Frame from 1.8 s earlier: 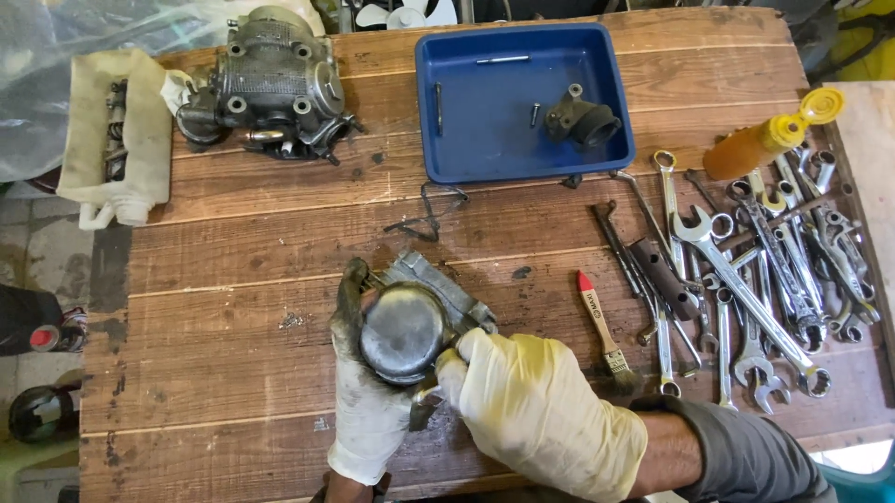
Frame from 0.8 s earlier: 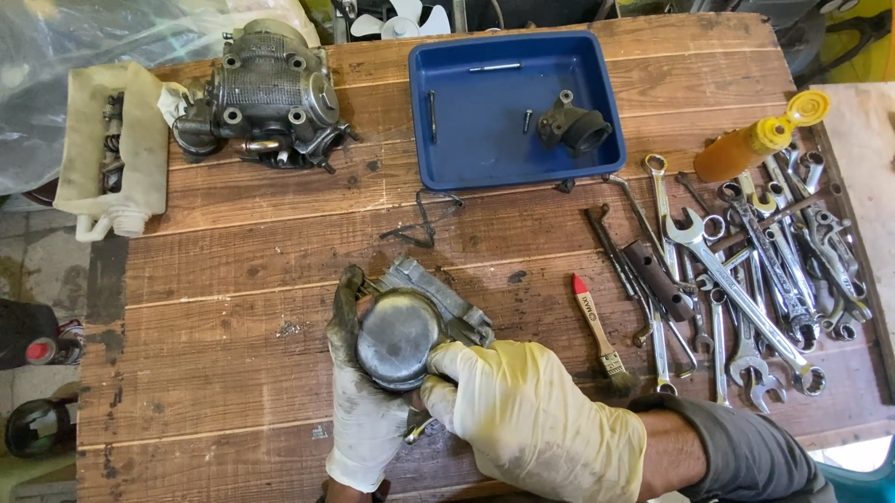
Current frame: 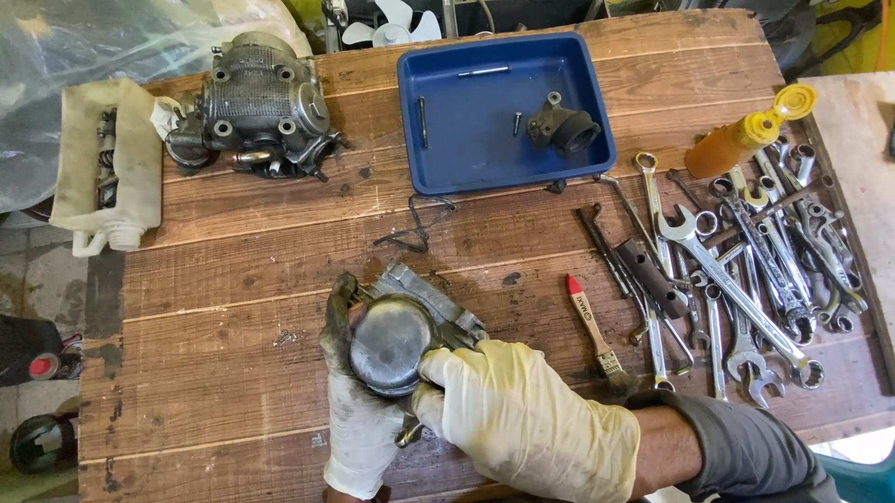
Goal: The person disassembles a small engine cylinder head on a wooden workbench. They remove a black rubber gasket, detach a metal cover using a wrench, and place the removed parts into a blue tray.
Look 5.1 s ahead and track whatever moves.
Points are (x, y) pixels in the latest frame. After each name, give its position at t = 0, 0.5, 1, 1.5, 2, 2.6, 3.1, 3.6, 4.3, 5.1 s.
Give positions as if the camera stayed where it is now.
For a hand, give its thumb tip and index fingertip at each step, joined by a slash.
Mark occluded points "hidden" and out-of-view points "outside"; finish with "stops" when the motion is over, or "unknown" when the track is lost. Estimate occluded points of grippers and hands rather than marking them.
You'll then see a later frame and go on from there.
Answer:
finned metal cylinder head with sprocket: (424, 310) (423, 324) (361, 305) (357, 322) (376, 335) (417, 354) (421, 346) stops
round metal cover: (390, 344) (389, 347) (374, 352) (371, 348) (383, 355) (385, 392) (391, 397) (391, 392) (387, 395) (385, 396)
small combination wrench: (410, 432) (475, 161) (387, 353) (384, 352) (429, 365) (484, 381) (465, 398) (459, 405) (463, 404) (439, 417)
left hand: (437, 378)/(342, 288) (444, 395)/(309, 307) (424, 372)/(305, 308) (394, 368)/(325, 298) (426, 391)/(327, 309) (428, 419)/(364, 338) (430, 411)/(377, 352) (426, 411)/(368, 349) (424, 450)/(352, 343) (420, 433)/(349, 347)
right hand: (437, 397)/(422, 392) (491, 172)/(477, 170) (383, 424)/(386, 310) (370, 418)/(372, 316) (386, 394)/(385, 323) (505, 397)/(505, 397) (484, 409)/(480, 397) (475, 413)/(473, 405) (482, 409)/(488, 410) (444, 429)/(436, 415)

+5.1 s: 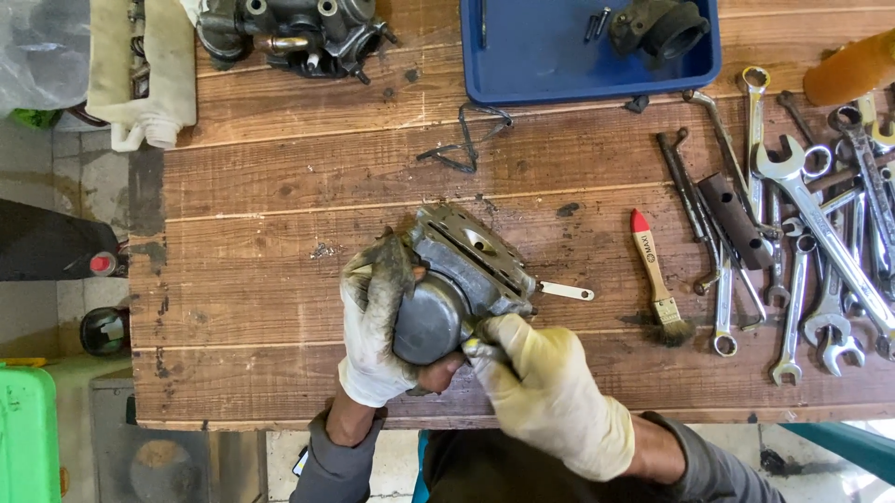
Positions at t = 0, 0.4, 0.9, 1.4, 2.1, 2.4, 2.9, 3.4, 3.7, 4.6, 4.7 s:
finned metal cylinder head with sprocket: (466, 268) (457, 269) (465, 277) (470, 278) (463, 277) (454, 287) (396, 283) (389, 288) (419, 312) (421, 302) (435, 296)
round metal cover: (428, 320) (423, 317) (423, 320) (428, 321) (429, 320) (422, 323) (412, 329) (397, 360) (465, 260) (519, 47) (516, 46)
small combination wrench: (482, 348) (498, 362) (511, 353) (499, 346) (495, 342) (530, 332) (404, 303) (380, 352) hidden hidden hidden
left hand: (461, 361)/(393, 264) (453, 358)/(385, 265) (452, 386)/(402, 266) (459, 367)/(406, 269) (463, 365)/(388, 260) (458, 379)/(327, 279) (440, 351)/(334, 277) (443, 344)/(312, 275) (464, 370)/(329, 277) (436, 333)/(365, 284) (454, 335)/(399, 293)
right hand: (488, 361)/(479, 346) (472, 353)/(469, 350) (527, 373)/(512, 345) (504, 364)/(504, 333) (507, 355)/(513, 337) (536, 358)/(540, 320) (411, 371)/(412, 260) (376, 393)/(390, 290) (404, 338)/(451, 256) (490, 55)/(534, 49) (487, 53)/(527, 50)

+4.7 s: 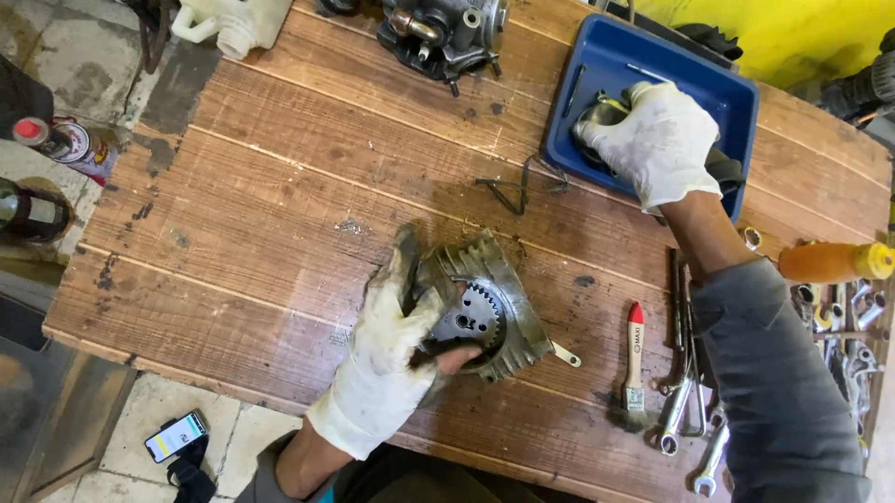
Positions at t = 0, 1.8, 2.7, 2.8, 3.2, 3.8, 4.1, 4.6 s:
finned metal cylinder head with sprocket: (478, 307) (483, 311) (499, 301) (489, 297) (484, 297) (477, 297) (485, 303) (492, 304)
left hand: (479, 350)/(449, 292) (491, 367)/(439, 271) (504, 329)/(464, 278) (483, 320)/(458, 273) (465, 310)/(443, 257) (473, 368)/(442, 308) (458, 341)/(447, 308) (449, 329)/(458, 302)
right hand: (584, 118)/(615, 131) (548, 388)/(544, 337) (504, 356)/(529, 309) (483, 361)/(516, 300) (495, 338)/(498, 309) (509, 327)/(502, 307) (525, 331)/(517, 299) (527, 340)/(547, 269)

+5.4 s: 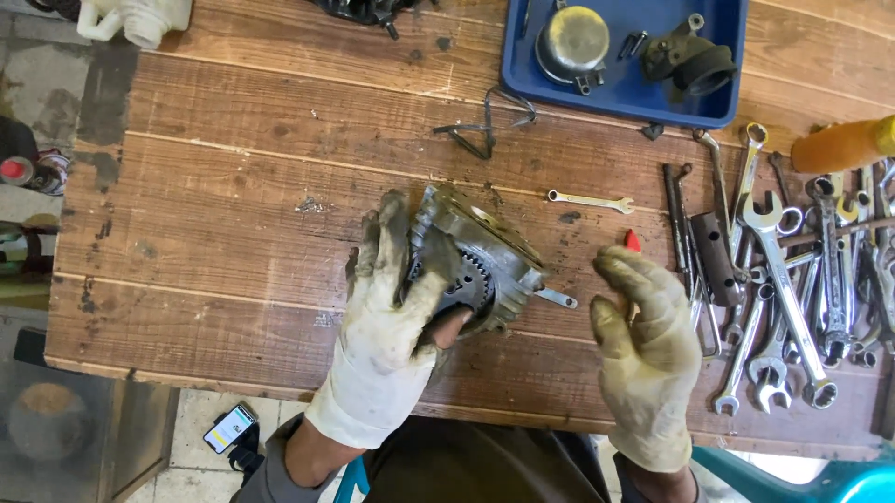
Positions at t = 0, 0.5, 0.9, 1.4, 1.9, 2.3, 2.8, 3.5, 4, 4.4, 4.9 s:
finned metal cylinder head with sprocket: (475, 265) (477, 262) (466, 266) (469, 263) (480, 267) (478, 227) (399, 251) (363, 261) (469, 233) (474, 239) (459, 234)
long thin L-shaped rod tool: (712, 319) (712, 319) (712, 319) (712, 319) (712, 319) (712, 319) (712, 319) (712, 319) (726, 321) (657, 312) (539, 126)
left hand: (467, 308)/(443, 252) (468, 312)/(445, 251) (411, 315)/(411, 282) (451, 351)/(414, 270) (471, 330)/(471, 233) (535, 276)/(424, 191) unknown
right hand: (599, 302)/(606, 267) (551, 309)/(556, 277) (552, 308)/(571, 282) (525, 358)/(521, 335) (542, 373)/(540, 346) (544, 368)/(542, 336) (547, 359)/(543, 332) (685, 354)/(702, 336) (747, 392)/(742, 393) (605, 309)/(591, 286) (486, 228)/(471, 199)

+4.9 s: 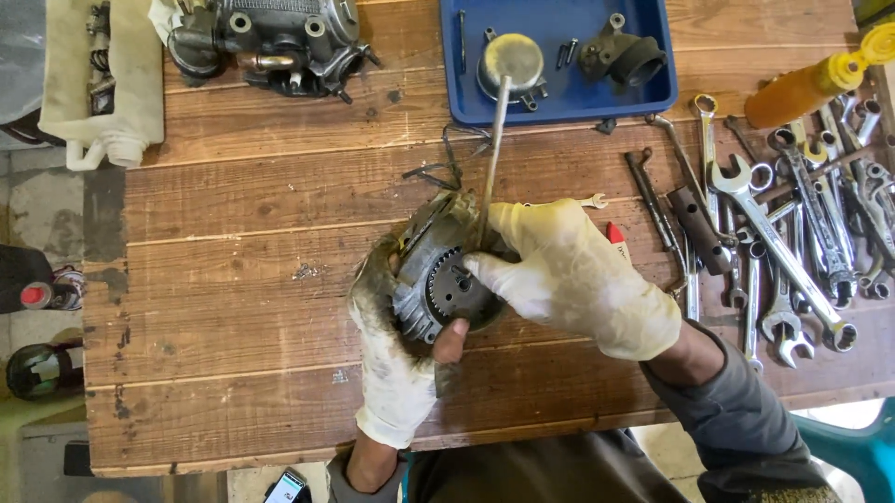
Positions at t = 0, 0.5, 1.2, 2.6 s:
long thin L-shaped rod tool: (494, 156) (560, 230) (519, 275) (562, 335)
right hand: (468, 260)/(448, 236) (471, 272)/(465, 250) (589, 292)/(554, 264) (615, 367)/(604, 338)

